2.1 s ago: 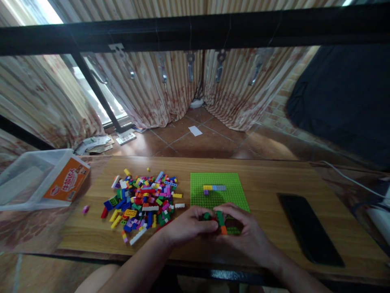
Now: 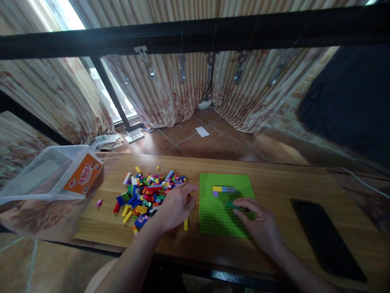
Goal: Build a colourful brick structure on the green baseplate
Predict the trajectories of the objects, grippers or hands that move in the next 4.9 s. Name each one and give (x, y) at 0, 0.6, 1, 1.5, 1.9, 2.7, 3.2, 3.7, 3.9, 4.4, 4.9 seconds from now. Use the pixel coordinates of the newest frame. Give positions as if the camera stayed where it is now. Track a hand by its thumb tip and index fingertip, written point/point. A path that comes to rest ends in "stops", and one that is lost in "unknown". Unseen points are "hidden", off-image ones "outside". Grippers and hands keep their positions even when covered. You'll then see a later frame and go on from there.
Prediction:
dark green brick: (231, 207) (221, 203) (216, 202) (216, 201) (216, 202) hidden hidden (216, 201) stops
left hand: (191, 197)/(199, 192) (208, 208)/(217, 196) (209, 209)/(217, 197) (209, 208)/(217, 195) (209, 207)/(218, 198) (209, 210)/(219, 201) (208, 209)/(218, 201) (187, 185)/(196, 180) (174, 180)/(180, 173) (152, 170)/(155, 166) (143, 169)/(147, 165)
right hand: (236, 210)/(233, 207) (223, 209)/(226, 208) (217, 210)/(216, 204) (220, 206)/(216, 202) (221, 207)/(216, 202) (223, 211)/(215, 201) (224, 211)/(213, 202) (227, 209)/(220, 204) (223, 214)/(217, 211) (216, 227)/(210, 220) (170, 202)/(166, 197)

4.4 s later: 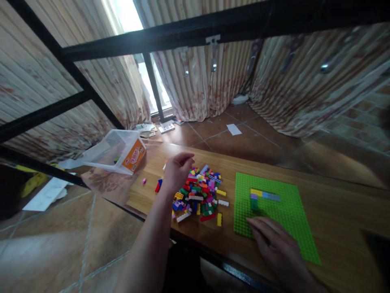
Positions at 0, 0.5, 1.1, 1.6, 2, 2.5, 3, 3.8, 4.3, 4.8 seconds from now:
small red brick: hidden hidden hidden (206, 203) (202, 197) (224, 206) (247, 216) (212, 199) hidden hidden
left hand: (194, 160)/(196, 156) (187, 158)/(189, 154) (203, 164)/(203, 162) (203, 165)/(202, 162) (201, 164)/(201, 161) (201, 164)/(202, 162) (202, 165)/(203, 164) (192, 162)/(195, 160) (177, 156)/(180, 153) (174, 156)/(178, 153)
right hand: (253, 230)/(247, 221) (204, 193)/(201, 188) (223, 220)/(216, 214) (206, 205)/(200, 201) (202, 198)/(195, 191) (220, 216)/(214, 212) (249, 221)/(246, 210) (213, 201)/(210, 194) (196, 200)/(192, 197) (185, 195)/(182, 193)

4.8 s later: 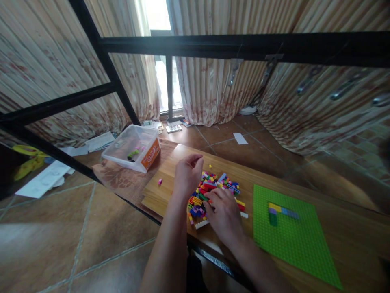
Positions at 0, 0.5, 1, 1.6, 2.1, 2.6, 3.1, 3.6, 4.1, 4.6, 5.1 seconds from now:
yellow brick: hidden hidden hidden hidden (203, 198) (287, 239) (279, 226) stops
left hand: (203, 161)/(205, 158) (205, 161)/(206, 157) (213, 165)/(212, 161) (200, 159)/(201, 156) (202, 161)/(204, 157) (263, 208)/(267, 210) (267, 222)/(274, 220) (268, 223)/(272, 217) (270, 227)/(275, 230) (268, 233)/(272, 225) (264, 228)/(275, 217)
right hand: (207, 201)/(204, 199) (209, 201)/(207, 201) (235, 219)/(234, 218) (197, 207)/(193, 202) (204, 201)/(198, 197) (292, 242)/(286, 241) (287, 226)/(281, 226) (283, 230)/(277, 225) (282, 228)/(275, 225) (281, 227)/(275, 230) (296, 224)/(287, 220)

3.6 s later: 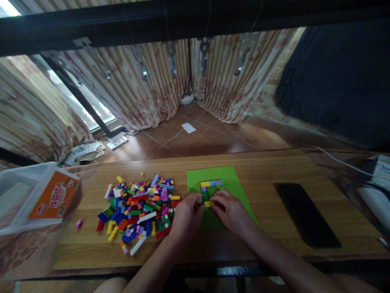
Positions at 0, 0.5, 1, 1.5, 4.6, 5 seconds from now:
dark blue brick: (102, 217) (102, 217) (102, 217) (102, 217) (181, 206) (209, 218)
lime green brick: (108, 213) (108, 213) (108, 213) (108, 213) (181, 204) (204, 218)
small light blue and orange brick piece: hidden hidden hidden hidden (171, 204) (186, 205)
left hand: (201, 206)/(204, 198) (202, 209)/(208, 209) (204, 215)/(207, 205) (199, 213)/(205, 197) unknown
right hand: (213, 205)/(208, 204) (212, 205)/(207, 204) (211, 204)/(208, 210) (219, 195)/(214, 194) (176, 209)/(177, 200) (209, 221)/(203, 216)

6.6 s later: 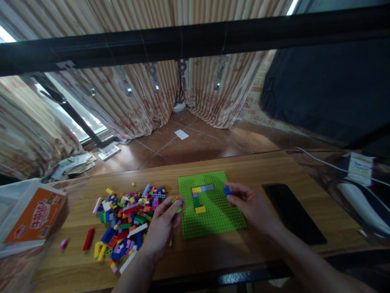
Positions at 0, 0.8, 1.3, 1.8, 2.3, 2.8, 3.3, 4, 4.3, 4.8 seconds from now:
dark blue brick: (227, 190) (213, 193) stops
lime green brick: (179, 206) (169, 210) (170, 211) (171, 211) (172, 211) (178, 209) (179, 212) (187, 222) (188, 220) (191, 217)
small light blue and orange brick piece: (179, 200) (173, 206) (174, 206) (175, 206) (176, 206) (181, 205) (182, 208) (191, 216) (189, 215) (187, 213)
left hand: (183, 201)/(184, 202) (175, 199)/(177, 208) (189, 205)/(185, 217) (188, 205)/(185, 217) (174, 196)/(181, 203) (180, 204)/(183, 198) (179, 201)/(185, 201) (188, 214)/(192, 206) (176, 207)/(177, 201) (190, 216)/(189, 208)
right hand: (227, 197)/(223, 186) (215, 197)/(214, 189) (213, 191)/(216, 192) (212, 192)/(218, 197) (216, 187)/(219, 198) (213, 195)/(219, 199) (214, 190)/(219, 198) (212, 195)/(218, 199) (212, 194)/(218, 197) (191, 223)/(190, 215)

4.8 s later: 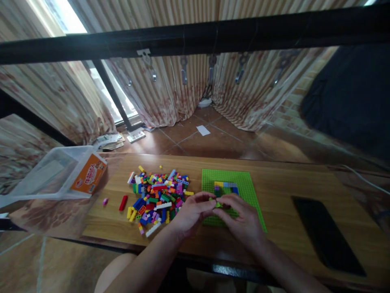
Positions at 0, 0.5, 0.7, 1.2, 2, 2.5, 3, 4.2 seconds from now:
lime green brick: (218, 204) (226, 201) (226, 201) (211, 198) (193, 194) (190, 196) (176, 201) hidden
small light blue and orange brick piece: (212, 201) (210, 199) (212, 200) (221, 206) hidden hidden hidden hidden
left hand: (217, 203)/(214, 198) (209, 193)/(208, 195) (211, 194)/(210, 195) (218, 204)/(214, 206) (179, 200)/(189, 196) (171, 199)/(178, 189) (113, 185)/(119, 176) (104, 182)/(111, 177)
right hand: (215, 210)/(214, 203) (224, 203)/(225, 202) (224, 200)/(222, 198) (218, 211)/(216, 205) (191, 195)/(186, 191) (191, 200)/(188, 191) (160, 225)/(157, 221) (138, 196)/(138, 185)

